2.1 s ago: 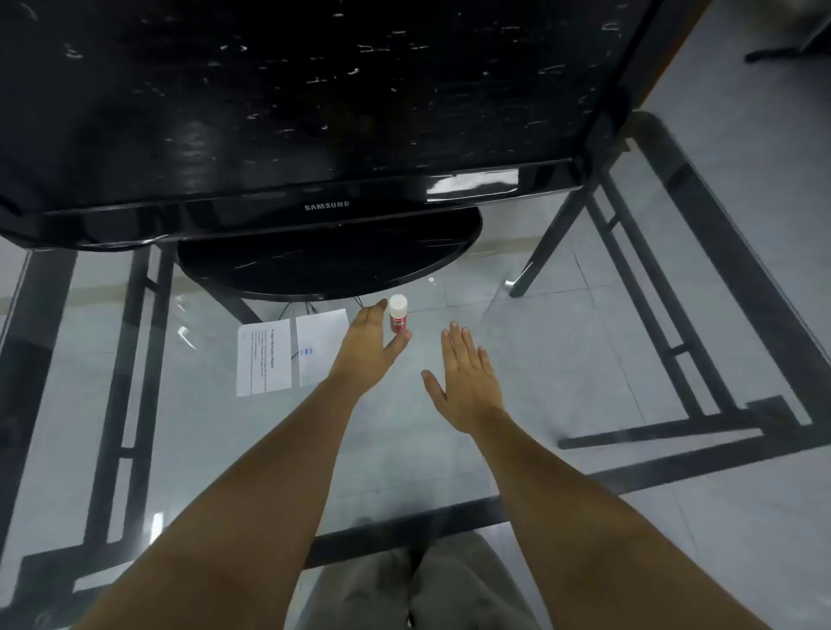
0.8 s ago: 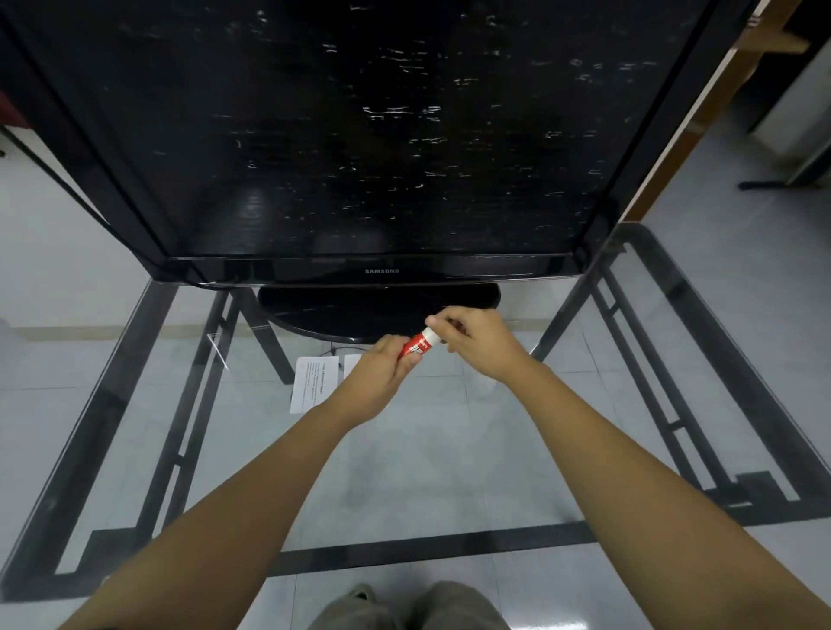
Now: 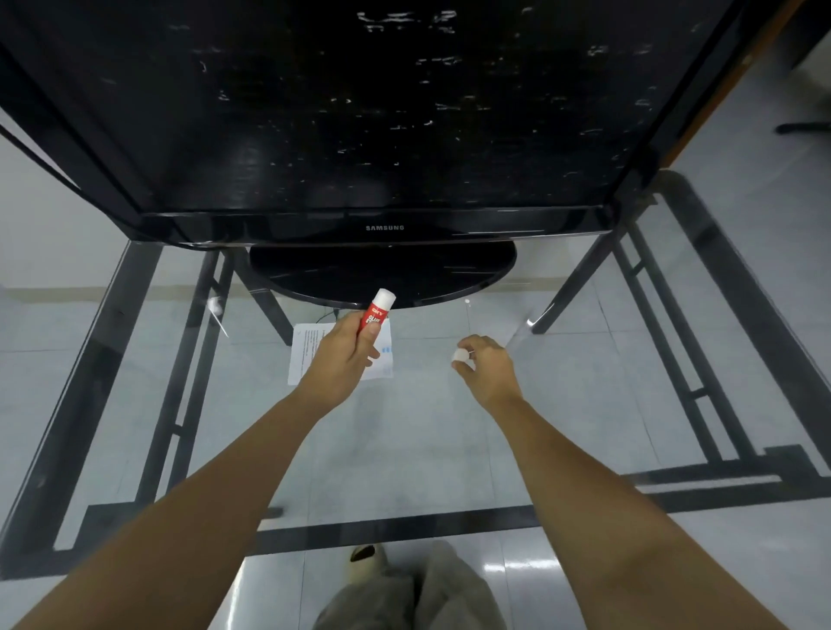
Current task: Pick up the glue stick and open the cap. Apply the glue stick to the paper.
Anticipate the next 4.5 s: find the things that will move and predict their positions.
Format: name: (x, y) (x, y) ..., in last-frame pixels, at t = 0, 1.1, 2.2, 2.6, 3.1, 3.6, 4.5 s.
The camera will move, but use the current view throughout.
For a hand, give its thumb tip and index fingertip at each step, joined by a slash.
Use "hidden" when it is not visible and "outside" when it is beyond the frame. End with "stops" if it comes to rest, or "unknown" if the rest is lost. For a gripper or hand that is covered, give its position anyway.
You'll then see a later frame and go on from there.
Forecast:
red and white glue stick: (374, 316) (400, 285) (409, 282) (412, 279) (412, 270) (413, 272) (415, 283)
left hand: (374, 320)/(378, 320) (385, 297)/(352, 294) (391, 311)/(390, 299) (389, 305)/(393, 302) (394, 304)/(385, 287) (396, 307)/(389, 284) (399, 319)/(394, 309)
right hand: (458, 363)/(461, 347) (410, 273)/(404, 276) (416, 266)/(406, 273) (421, 263)/(412, 268) (414, 265)/(410, 260) (414, 264)/(407, 267) (414, 273)/(404, 281)

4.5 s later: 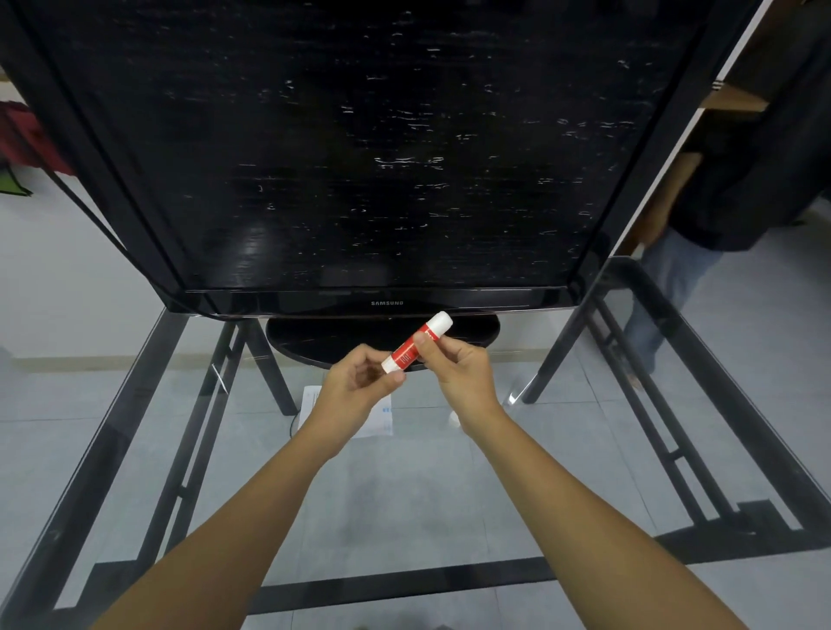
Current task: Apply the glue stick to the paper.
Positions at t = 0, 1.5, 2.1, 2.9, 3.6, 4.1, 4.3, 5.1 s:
red and white glue stick: (415, 344) (406, 354) (407, 352) (404, 353) (373, 358) (342, 369) (337, 372) (344, 420)
white paper with blue marks: (377, 416) (377, 416) (377, 416) (377, 416) (377, 416) (377, 416) (364, 404) (387, 433)
left hand: (403, 373)/(398, 365) (394, 383)/(389, 373) (392, 376)/(389, 364) (391, 375)/(392, 365) (358, 380)/(362, 368) (326, 390)/(330, 378) (319, 392)/(324, 380) (329, 425)/(331, 416)
right hand: (415, 337)/(407, 343) (404, 348)/(397, 356) (403, 343)/(396, 353) (400, 349)/(397, 353) (383, 379)/(392, 359) (379, 449)/(384, 413) (369, 458)/(375, 419) (390, 489)/(396, 453)

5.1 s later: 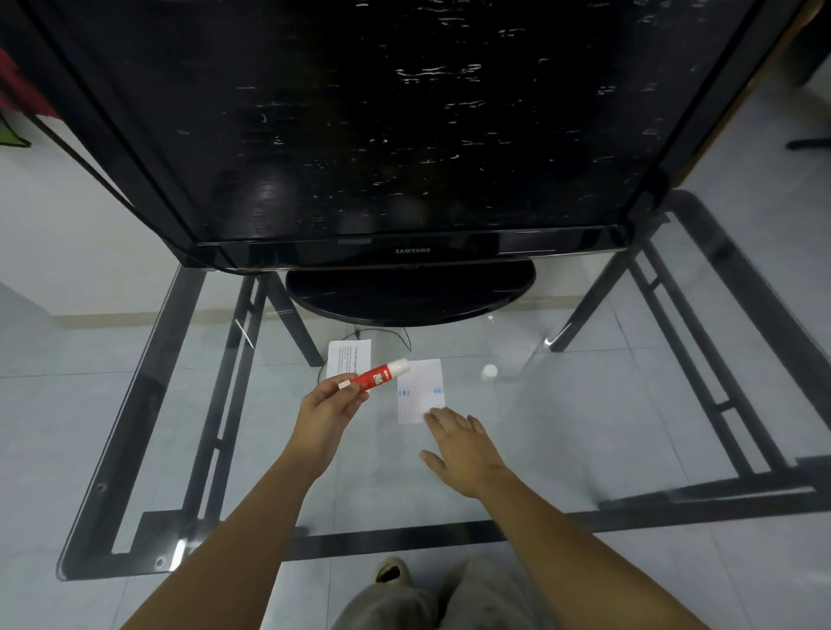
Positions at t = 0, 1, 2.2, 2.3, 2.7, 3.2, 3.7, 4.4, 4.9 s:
red and white glue stick: (373, 378) (391, 389) (402, 395) (402, 398) (402, 392) (405, 391) (403, 396) (404, 376) (406, 385)
left hand: (357, 383)/(359, 373) (400, 389)/(393, 382) (409, 404)/(401, 392) (409, 406)/(401, 395) (408, 399)/(400, 389) (410, 398)/(402, 386) (407, 403)/(401, 393) (411, 385)/(401, 376) (412, 395)/(405, 377)

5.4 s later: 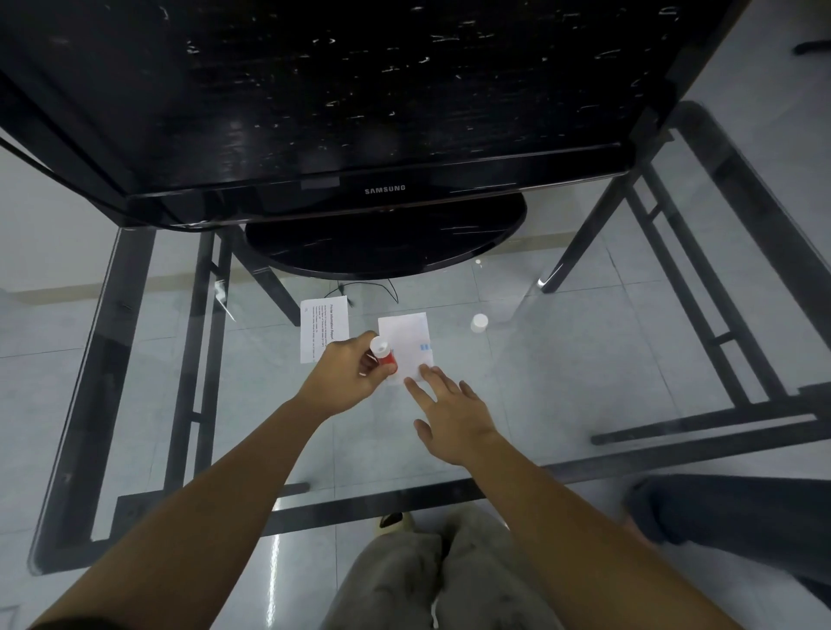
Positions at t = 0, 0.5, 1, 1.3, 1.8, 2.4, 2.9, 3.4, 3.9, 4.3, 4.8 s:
red and white glue stick: (386, 356) (380, 336) (384, 310) (382, 330) (386, 316) (396, 316) (402, 322) (406, 332) (414, 330) (418, 332) (419, 316)
left hand: (393, 365)/(384, 350) (390, 346)/(381, 337) (390, 318)/(381, 310) (392, 340)/(381, 330) (392, 323)/(383, 315) (401, 323)/(391, 315) (409, 333)/(400, 321) (414, 340)/(405, 326) (421, 343)/(413, 330) (427, 343)/(419, 330) (427, 330)/(418, 317)

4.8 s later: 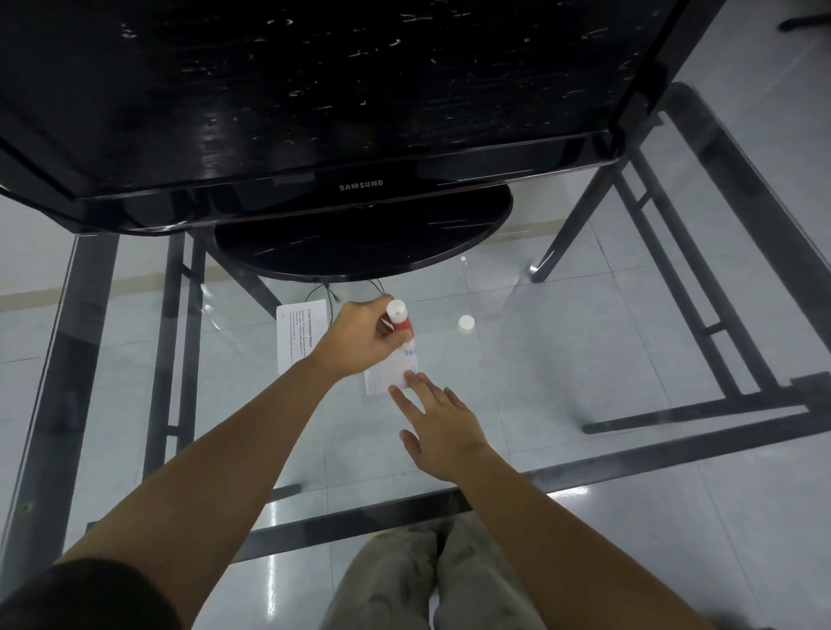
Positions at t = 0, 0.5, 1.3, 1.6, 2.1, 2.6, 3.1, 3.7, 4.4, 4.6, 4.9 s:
red and white glue stick: (401, 321) (388, 330) (388, 345) (384, 334) (395, 340) (378, 311) (359, 318) (409, 309) (451, 295) stops
left hand: (410, 335)/(401, 322) (398, 341)/(386, 328) (397, 358)/(391, 344) (395, 348)/(387, 335) (404, 352)/(396, 340) (390, 316)/(379, 309) (355, 317)/(349, 327) (422, 324)/(408, 307) (459, 307)/(446, 286) (452, 312)/(437, 283) (386, 334)/(383, 314)
right hand: (397, 428)/(393, 381) (397, 428)/(393, 382) (396, 428)/(392, 383) (397, 428)/(393, 382) (397, 428)/(393, 382) (397, 428)/(393, 381) (395, 424)/(401, 376) (452, 383)/(468, 348) (463, 377)/(492, 336) (463, 377)/(491, 336) (442, 380)/(468, 353)

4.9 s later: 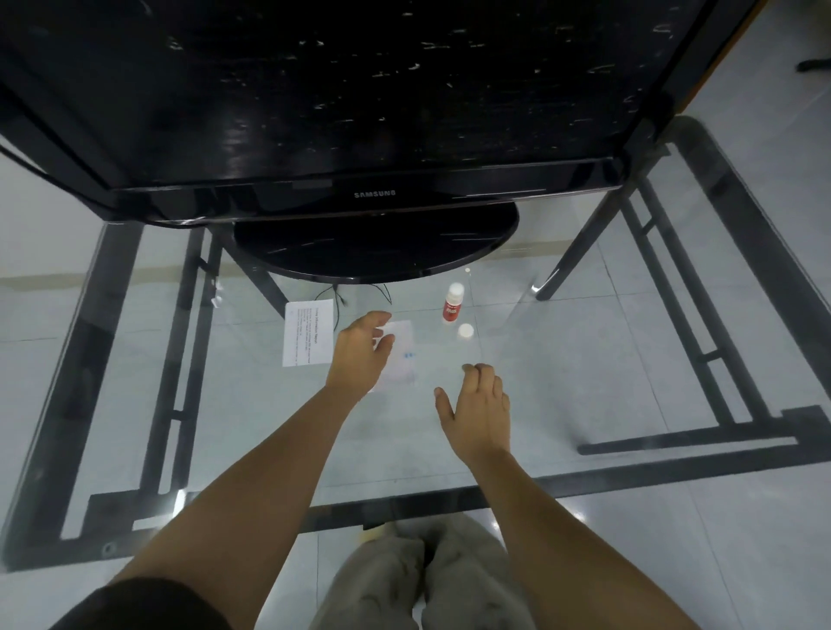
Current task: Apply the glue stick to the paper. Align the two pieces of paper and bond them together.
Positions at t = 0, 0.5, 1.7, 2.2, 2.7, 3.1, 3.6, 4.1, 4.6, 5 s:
white paper with blue marks: (393, 356) (387, 355) (421, 341) (384, 351) (374, 350) (367, 359) (375, 356) (377, 359) stops
white paper with black printed text: (308, 333) (306, 334) (363, 355) (338, 376) stops
left hand: (388, 336)/(386, 316) (303, 364)/(302, 337) (366, 359)/(366, 346) (384, 322)/(382, 328) (353, 334)/(357, 338) (342, 348)/(345, 349) (352, 344)/(345, 330) (355, 351)/(356, 328) (353, 337)/(358, 332) (354, 340)/(353, 333)
right hand: (438, 384)/(465, 360) (392, 377)/(420, 353) (427, 362)/(437, 338) (393, 365)/(395, 357) (395, 350)/(413, 329) (385, 366)/(396, 342) (401, 352)/(404, 335) (402, 356)/(399, 335) (398, 348)/(396, 335) (401, 344)/(395, 330)

